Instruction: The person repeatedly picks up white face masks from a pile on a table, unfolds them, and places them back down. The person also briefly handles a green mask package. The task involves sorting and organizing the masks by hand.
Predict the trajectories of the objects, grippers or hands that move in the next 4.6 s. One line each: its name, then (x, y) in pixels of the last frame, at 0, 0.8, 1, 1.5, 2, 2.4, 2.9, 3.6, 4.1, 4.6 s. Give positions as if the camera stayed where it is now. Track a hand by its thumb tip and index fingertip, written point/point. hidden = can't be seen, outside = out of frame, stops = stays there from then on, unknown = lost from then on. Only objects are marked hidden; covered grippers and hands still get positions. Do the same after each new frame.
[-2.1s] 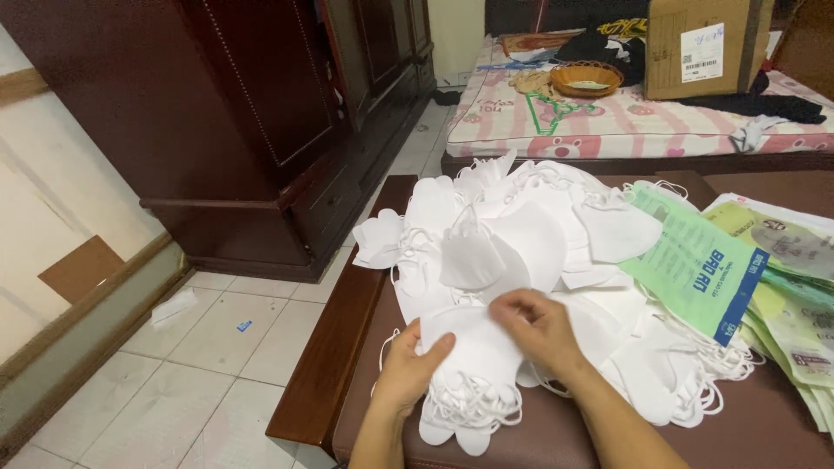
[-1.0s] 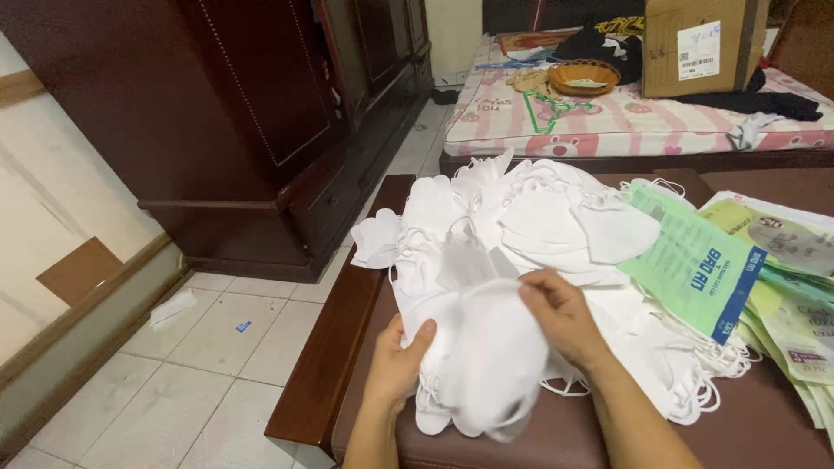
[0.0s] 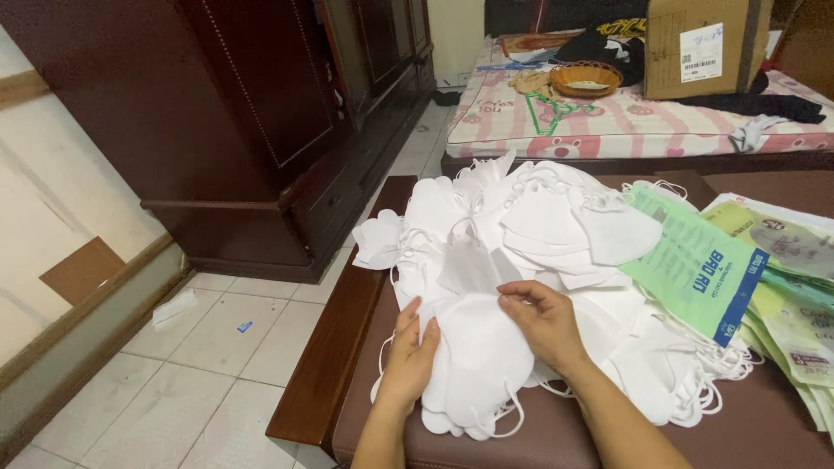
stack of white face masks: (477, 354) (469, 349) (472, 338) (458, 349) (401, 325) (398, 322) (423, 330) (417, 327) (418, 332) (410, 328)
left hand: (432, 321)/(440, 309) (417, 315)/(430, 311) (421, 314)/(435, 309) (446, 335)/(402, 283) (380, 316)/(382, 302) (377, 316)/(384, 300) (408, 312)/(422, 305) (400, 322)/(412, 308) (394, 307)/(417, 310) (388, 320)/(351, 280)
right hand: (502, 300)/(500, 293) (505, 295)/(512, 279) (516, 286)/(523, 281) (508, 289)/(506, 285) (469, 363)/(482, 311) (491, 314)/(493, 302) (500, 303)/(492, 300) (507, 324)/(510, 292) (505, 309)/(502, 309) (474, 347)/(480, 315)

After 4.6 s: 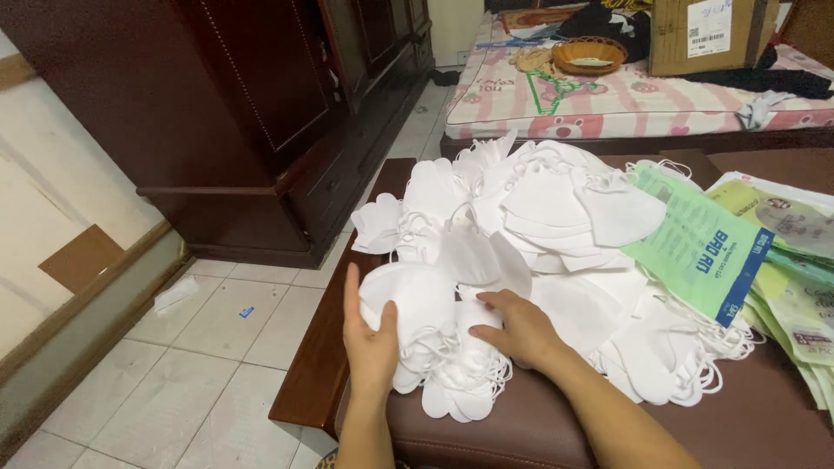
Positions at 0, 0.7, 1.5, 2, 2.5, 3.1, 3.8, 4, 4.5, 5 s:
stack of white face masks: (409, 313) (390, 306) (402, 312) (390, 307) (418, 315) (437, 322) (437, 339) (444, 313) (442, 320) (451, 296)
left hand: (387, 305)/(349, 265) (370, 304)/(377, 285) (378, 305)/(347, 268) (368, 302)/(375, 286) (397, 299)/(400, 290) (409, 300)/(425, 305) (416, 311)/(384, 274) (397, 301)/(409, 284) (424, 346)/(426, 312) (437, 330)/(388, 277)
right hand: (473, 330)/(480, 298) (486, 300)/(485, 295) (470, 328)/(478, 286) (477, 312)/(479, 305) (505, 283)/(495, 268) (514, 273)/(505, 272) (478, 338)/(456, 308) (489, 314)/(479, 305) (468, 337)/(485, 331) (472, 314)/(469, 292)

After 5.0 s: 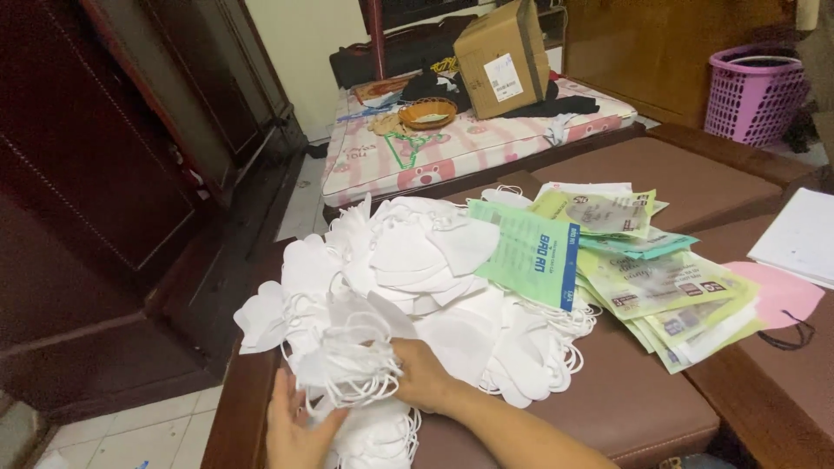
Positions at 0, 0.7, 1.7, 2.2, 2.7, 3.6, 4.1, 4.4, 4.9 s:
stack of white face masks: (345, 369) (278, 394) (317, 384) (311, 384) (318, 385) stops
left hand: (343, 409)/(278, 372) (289, 394)/(293, 373) (312, 391)/(330, 368) (307, 389)/(326, 366) (313, 390)/(338, 366) stops
right hand: (366, 381)/(359, 360) (352, 416)/(339, 381) (367, 376)/(358, 348) (362, 396)/(351, 335) (362, 382)/(360, 348) (368, 370)/(359, 371) (368, 376)/(362, 351) (368, 371)/(362, 364) (367, 374)/(361, 337)

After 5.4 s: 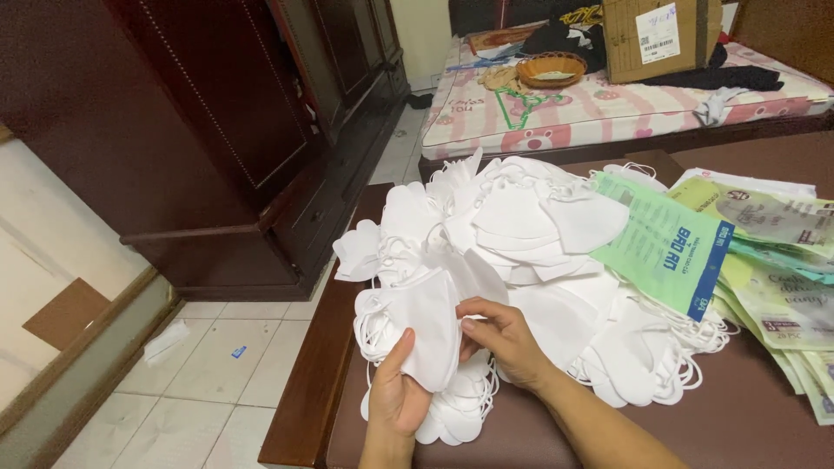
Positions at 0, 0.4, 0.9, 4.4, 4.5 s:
green Bao An mask pouch: (663, 242) (663, 242) (663, 242) (693, 219) (732, 210)
left hand: (411, 330)/(426, 312) (412, 330)/(426, 311) (411, 330)/(430, 311) (660, 259)/(663, 247) (667, 251)/(675, 227)
right hand: (462, 324)/(450, 317) (459, 329)/(453, 293) (459, 327)/(450, 314) unknown

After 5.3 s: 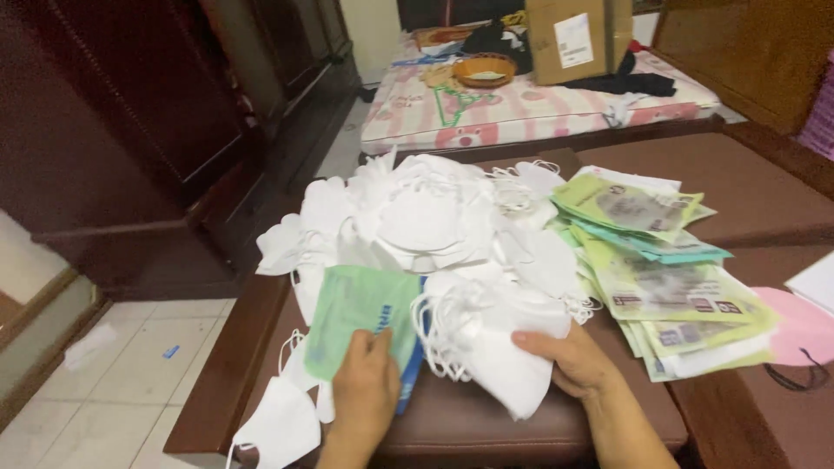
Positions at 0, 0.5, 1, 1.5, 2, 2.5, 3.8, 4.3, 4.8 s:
stack of white face masks: (495, 339) (475, 373) (464, 336) (438, 329) hidden hidden hidden hidden hidden
green Bao An mask pouch: (365, 323) (404, 305) (425, 307) (455, 335) (484, 415) (443, 373) outside outside (812, 368)
left hand: (388, 359)/(390, 330) (429, 358)/(429, 330) (480, 371)/(478, 340) (506, 399)/(508, 378) (460, 398)/(459, 384) (381, 362)/(388, 361) unknown
right hand: (511, 343)/(499, 311) (481, 355)/(477, 345) (467, 365)/(459, 348) (444, 437)/(443, 433) (465, 418)/(476, 419) (485, 359)/(483, 316) outside outside (619, 302)/(626, 278)

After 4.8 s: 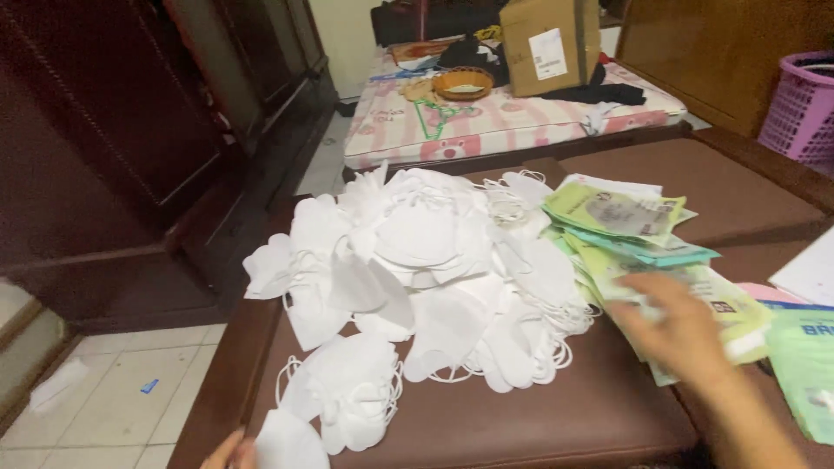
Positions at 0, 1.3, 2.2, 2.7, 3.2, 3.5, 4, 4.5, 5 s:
small bunch of white face masks: hidden (344, 328) (290, 328) (298, 320) (337, 333) (320, 334) (275, 320) (271, 321) (345, 330)
left hand: (251, 442)/(246, 426) (330, 339)/(312, 320) (256, 334)/(267, 317) (279, 319)/(280, 305) (295, 319)/(308, 307) (301, 319)/(308, 317) (249, 328)/(211, 295) (250, 329)/(257, 309) (287, 309)/(317, 308)
right hand: (615, 310)/(620, 285) (352, 330)/(354, 307) (372, 349)/(373, 336) (360, 368)/(363, 348) (359, 316)/(365, 307) (352, 311)/(352, 313) (361, 373)/(360, 340) (369, 329)/(370, 315) (372, 293)/(374, 279)

